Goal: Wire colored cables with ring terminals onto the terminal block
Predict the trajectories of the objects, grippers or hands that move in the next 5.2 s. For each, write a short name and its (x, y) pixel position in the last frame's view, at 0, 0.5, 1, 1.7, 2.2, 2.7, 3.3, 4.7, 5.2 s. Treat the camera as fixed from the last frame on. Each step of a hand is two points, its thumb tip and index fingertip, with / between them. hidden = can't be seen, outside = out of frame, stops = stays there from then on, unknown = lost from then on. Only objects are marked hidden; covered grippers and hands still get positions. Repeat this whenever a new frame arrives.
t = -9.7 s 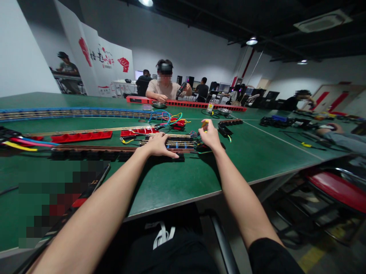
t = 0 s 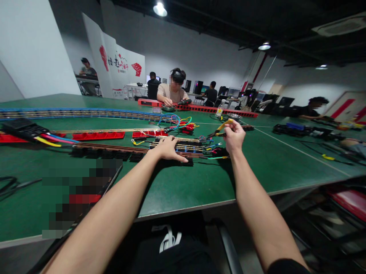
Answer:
yellow-handled pliers: (220, 128) (215, 129) (217, 129) (213, 131) (204, 138) (197, 142) (199, 141) (218, 130) (220, 130)
right hand: (225, 126)/(228, 118) (213, 133)/(214, 125) (215, 134)/(217, 124) (216, 136)/(211, 126) (209, 141)/(199, 134) (204, 143)/(194, 138) (198, 145)/(197, 137) (216, 132)/(218, 122) (224, 130)/(224, 123)

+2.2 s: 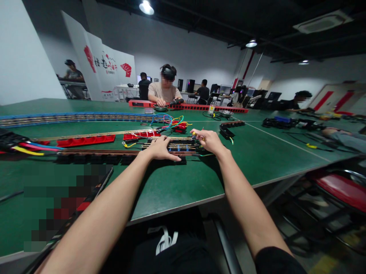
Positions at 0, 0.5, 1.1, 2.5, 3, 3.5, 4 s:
yellow-handled pliers: (195, 136) (189, 141) (191, 139) (208, 128) (210, 128) (201, 132) (185, 143)
right hand: (201, 139)/(190, 132) (195, 142)/(186, 137) (189, 144)/(189, 135) (207, 130)/(208, 120) (213, 127)/(214, 120) (198, 132)/(198, 128) (187, 148)/(183, 145)

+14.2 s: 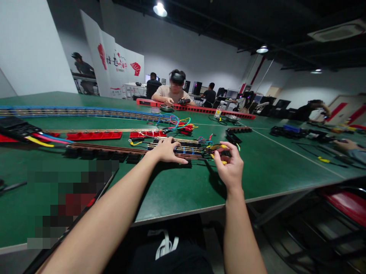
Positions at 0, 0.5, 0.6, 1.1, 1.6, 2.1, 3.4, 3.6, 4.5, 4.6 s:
yellow-handled pliers: (217, 152) (218, 152) (218, 152) (224, 153) (223, 154) (209, 157) (202, 165) (211, 163) (220, 154) (219, 155)
right hand: (216, 153)/(220, 143) (220, 155)/(223, 142) (221, 156)/(224, 142) (229, 157)/(235, 143) (226, 155)/(226, 146) (212, 159)/(202, 151) (203, 168)/(194, 154) (208, 168)/(204, 151) (216, 157)/(218, 145) (214, 161)/(215, 147)

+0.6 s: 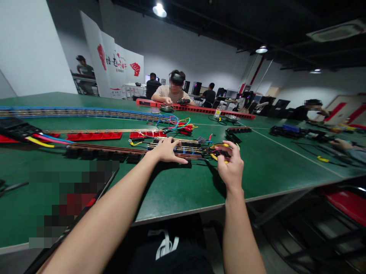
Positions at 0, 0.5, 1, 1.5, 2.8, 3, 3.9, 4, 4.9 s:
yellow-handled pliers: (218, 151) (223, 153) (222, 154) (209, 157) (202, 165) (211, 163) (219, 154) (218, 155) (223, 154)
right hand: (221, 155)/(223, 142) (228, 156)/(234, 143) (225, 155)/(226, 145) (212, 159)/(202, 151) (202, 168)/(194, 154) (208, 167)/(203, 150) (215, 157)/(217, 145) (213, 160)/(214, 146) (222, 162)/(222, 146)

